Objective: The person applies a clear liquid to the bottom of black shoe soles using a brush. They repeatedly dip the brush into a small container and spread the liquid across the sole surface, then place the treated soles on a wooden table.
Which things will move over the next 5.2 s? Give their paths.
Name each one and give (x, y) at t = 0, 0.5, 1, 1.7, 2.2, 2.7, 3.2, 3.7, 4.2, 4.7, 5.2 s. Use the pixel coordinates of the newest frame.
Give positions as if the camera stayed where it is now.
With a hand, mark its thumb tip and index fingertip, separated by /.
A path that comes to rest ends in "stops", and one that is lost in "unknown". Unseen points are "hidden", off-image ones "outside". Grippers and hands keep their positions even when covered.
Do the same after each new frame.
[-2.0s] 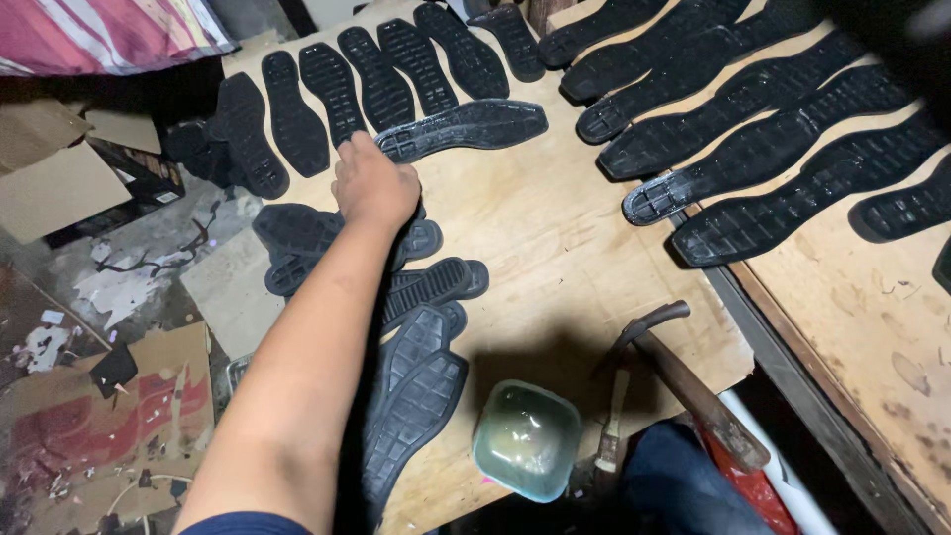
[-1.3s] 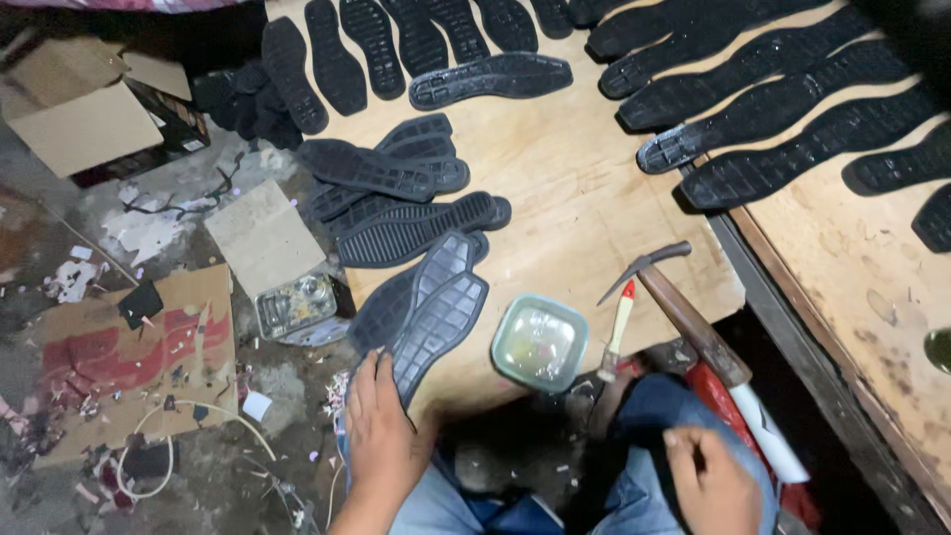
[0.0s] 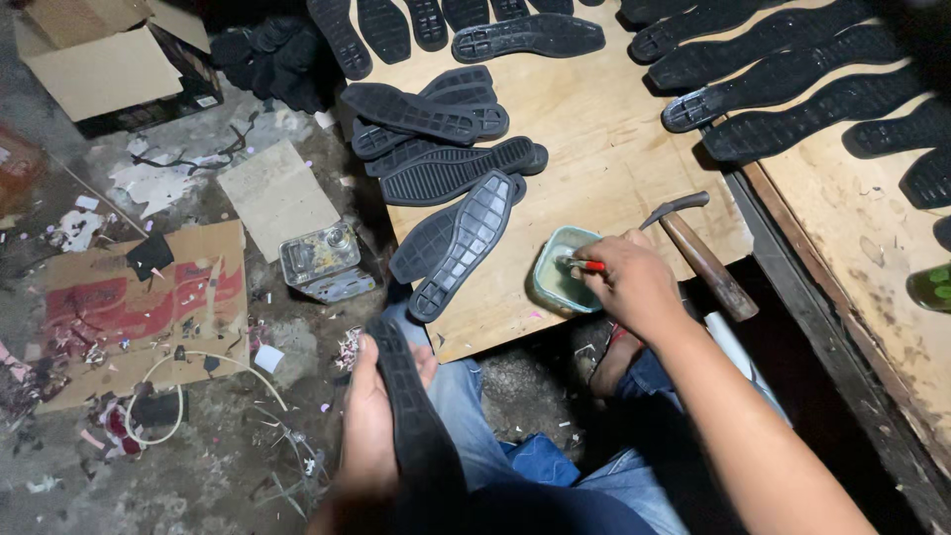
cream brush with red tip: (582, 265) (617, 296) (668, 366) (644, 424) (668, 383) (618, 455) (658, 404) (656, 379) (663, 392) (623, 282) (588, 273)
black grid-patterned shoe sole: (416, 424) (431, 413) (465, 436) (476, 443) (510, 417) (514, 408) (492, 442) (484, 436) (482, 433) (436, 404) (437, 400)
left hand: (359, 343)/(396, 343) (410, 380)/(435, 334) (445, 447)/(488, 351) (457, 461)/(501, 352) (489, 508)/(519, 368) (497, 490)/(519, 361) (482, 469)/(517, 365) (461, 471)/(512, 357) (451, 454)/(513, 346) (407, 390)/(455, 337) (396, 409)/(458, 344)
right hand: (580, 276)/(581, 262) (611, 296)/(617, 286) (656, 369)/(651, 349) (618, 414)/(617, 401) (636, 378)/(655, 359) (583, 451)/(607, 424) (615, 395)/(637, 371) (625, 379)/(646, 359) (631, 384)/(638, 365) (612, 287)/(613, 271) (574, 285)/(578, 273)

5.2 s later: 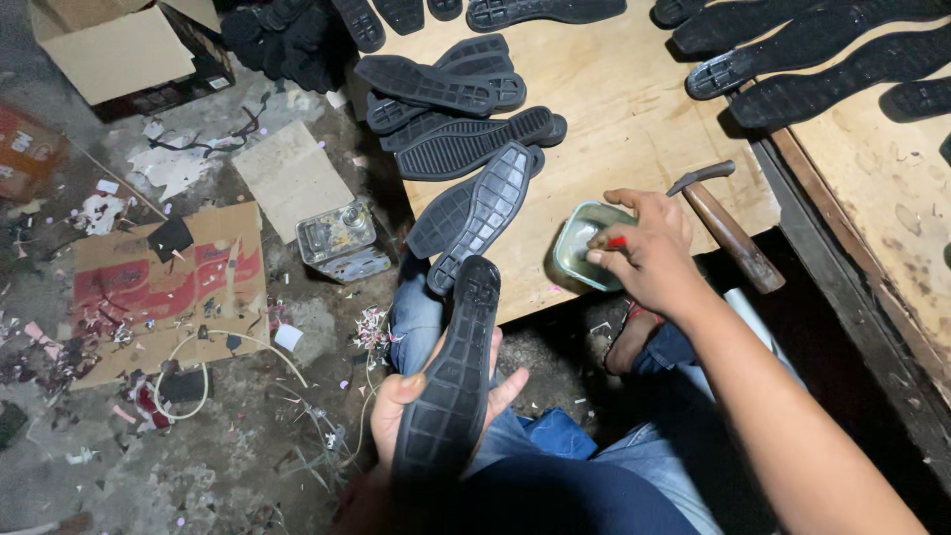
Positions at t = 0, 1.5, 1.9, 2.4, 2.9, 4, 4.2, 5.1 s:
cream brush with red tip: (609, 244) (698, 362) (644, 401) (680, 413) (690, 417) (662, 475) (645, 439) (631, 439)
black grid-patterned shoe sole: (456, 374) (513, 396) (514, 378) (527, 353) (538, 320) (549, 262) (556, 255) (588, 287)
left hand: (418, 380)/(477, 317) (453, 432)/(548, 321) (459, 403)/(545, 305) (467, 379)/(553, 278) (474, 344)/(553, 258) (499, 304)/(547, 195) (504, 307)/(553, 194) (539, 288)/(594, 223)
right hand: (593, 259)/(597, 247) (673, 366)/(674, 346) (626, 415)/(617, 397) (647, 421)/(642, 402) (662, 430)/(657, 398) (627, 464)/(625, 439) (615, 436)/(618, 412) (622, 457)/(610, 430)

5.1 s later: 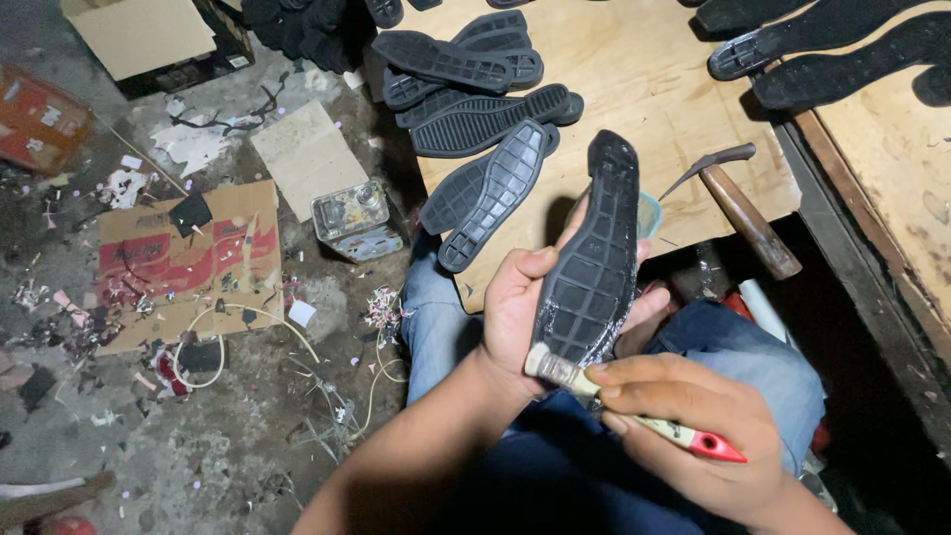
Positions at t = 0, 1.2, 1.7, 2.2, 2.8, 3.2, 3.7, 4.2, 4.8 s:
cream brush with red tip: (635, 409) (640, 231) (667, 217) (670, 297) (624, 412) (672, 325) (655, 390) (748, 316) (757, 296)
black grid-patterned shoe sole: (597, 260) (480, 276) (468, 298) (547, 287) (546, 282) (570, 315) (570, 330) (555, 358) (547, 368)
left hand: (548, 259)/(606, 197) (410, 256)/(485, 198) (423, 278)/(470, 220) (482, 276)/(534, 216) (473, 261)/(526, 209) (478, 280)/(584, 239) (486, 300)/(582, 258) (465, 309)/(594, 289) (459, 353)/(578, 310)
right hand: (625, 427)/(613, 400) (623, 240)/(622, 224) (653, 226)/(656, 211) (657, 309)/(648, 289) (590, 417)/(593, 390) (643, 324)/(647, 301) (614, 385)/(632, 356) (702, 320)/(708, 292) (717, 294)/(729, 275)

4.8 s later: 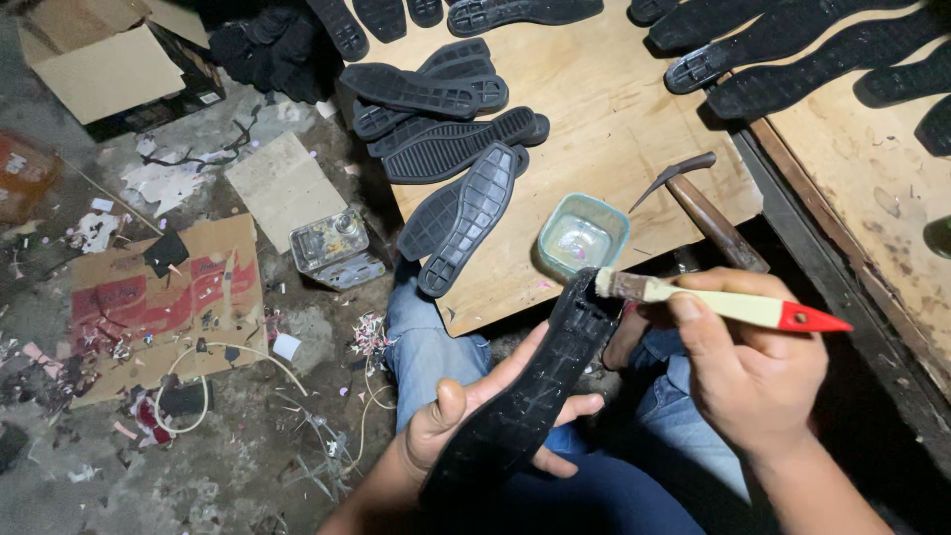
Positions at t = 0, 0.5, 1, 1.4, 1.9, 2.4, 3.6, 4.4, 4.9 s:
cream brush with red tip: (722, 305) (591, 400) (574, 423) (589, 353) (563, 438) (595, 467) (711, 333) (744, 279) (687, 307)
black grid-patterned shoe sole: (528, 389) (523, 357) (516, 288) (541, 285) (520, 250) (494, 240) (519, 338) (511, 378) (521, 402)
left hand: (438, 383)/(556, 328) (429, 327)/(537, 292) (425, 252)/(515, 206) (451, 246)/(540, 203) (424, 227)/(511, 169) (395, 223)/(481, 157) (414, 294)/(535, 254) (432, 335)/(544, 305) (448, 354)/(557, 330)
right hand: (685, 305)/(695, 285) (562, 405)/(560, 386) (553, 423)/(550, 400) (568, 370)/(563, 344) (564, 454)/(550, 432) (567, 458)/(563, 439) (677, 342)/(682, 319) (724, 284)/(723, 266) (681, 301)/(677, 279)

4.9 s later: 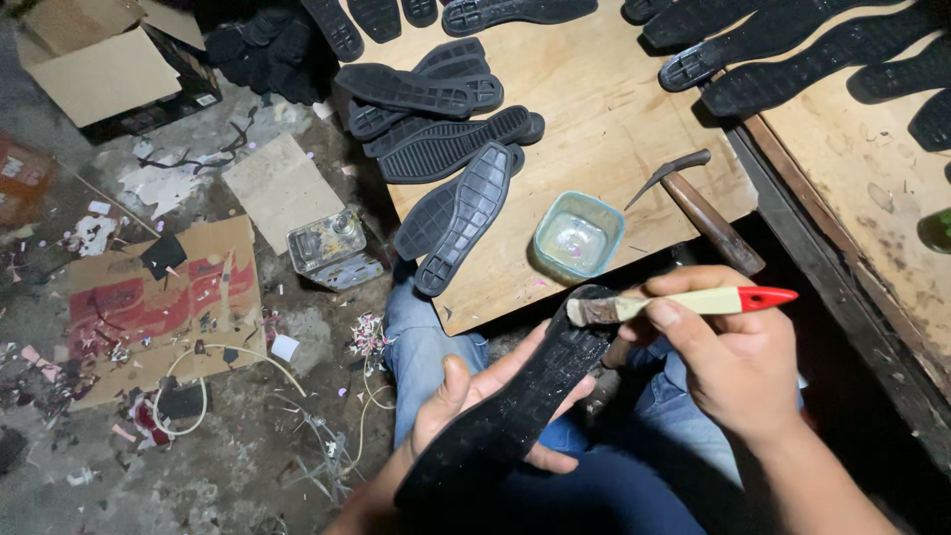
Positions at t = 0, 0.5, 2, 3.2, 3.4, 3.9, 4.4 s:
cream brush with red tip: (681, 305) (581, 408) (635, 226) (646, 228) stops
black grid-patterned shoe sole: (517, 401) (506, 356) (516, 359) (572, 303) (640, 230) (937, 100) (871, 92)
left hand: (443, 354)/(553, 329) (425, 301)/(527, 275) (448, 306)/(539, 289) (437, 277)/(542, 244) (444, 280)/(492, 259) (419, 328)/(437, 335) (422, 325)/(436, 331)
right hand: (675, 299)/(672, 277) (564, 421)/(564, 390) (627, 210)/(656, 173) (638, 424)/(639, 323) (723, 347)/(680, 289) (897, 110)/(924, 130) (766, 118)/(876, 114)

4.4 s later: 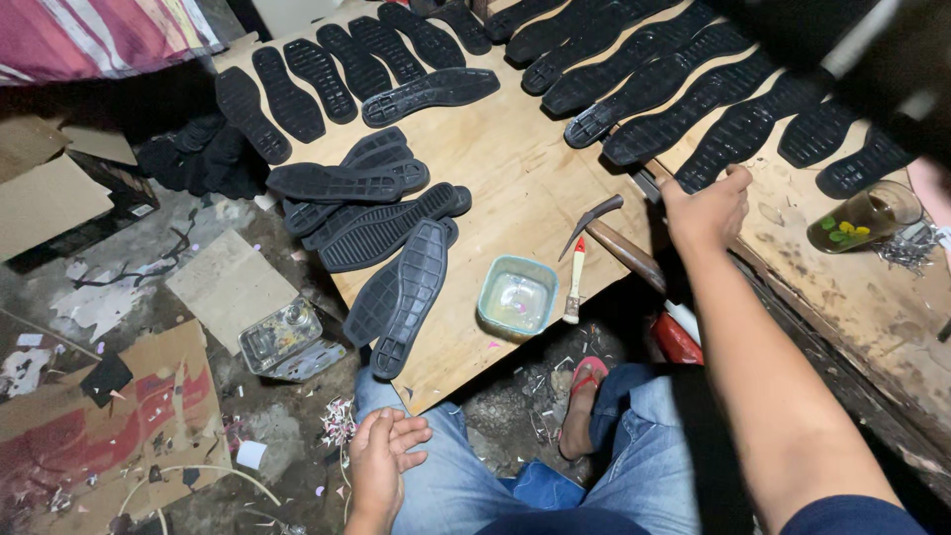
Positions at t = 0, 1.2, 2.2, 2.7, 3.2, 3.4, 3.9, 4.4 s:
cream brush with red tip: (575, 279) (602, 302) (523, 286) (569, 311) (589, 318) (606, 306) (608, 354) (577, 411)
black grid-patterned shoe sole: (731, 137) (700, 158) stops
black grid-patterned shoe sole: (412, 300) (412, 300) (412, 300) (411, 297) (356, 464) (417, 490) (470, 487) (481, 491)
left hand: (386, 408)/(401, 411) (426, 401)/(399, 389) (539, 347)/(457, 293) (411, 361)/(368, 338) (293, 429)/(313, 398) (344, 431)/(406, 403) (439, 481)/(462, 379) (464, 497)/(474, 380)
right hand: (657, 166)/(742, 152) (590, 300)/(594, 298) (516, 293)/(513, 279) (568, 316)/(565, 306) (592, 307)/(582, 315) (615, 298)/(599, 306) (611, 350)/(598, 324) (558, 406)/(566, 384)

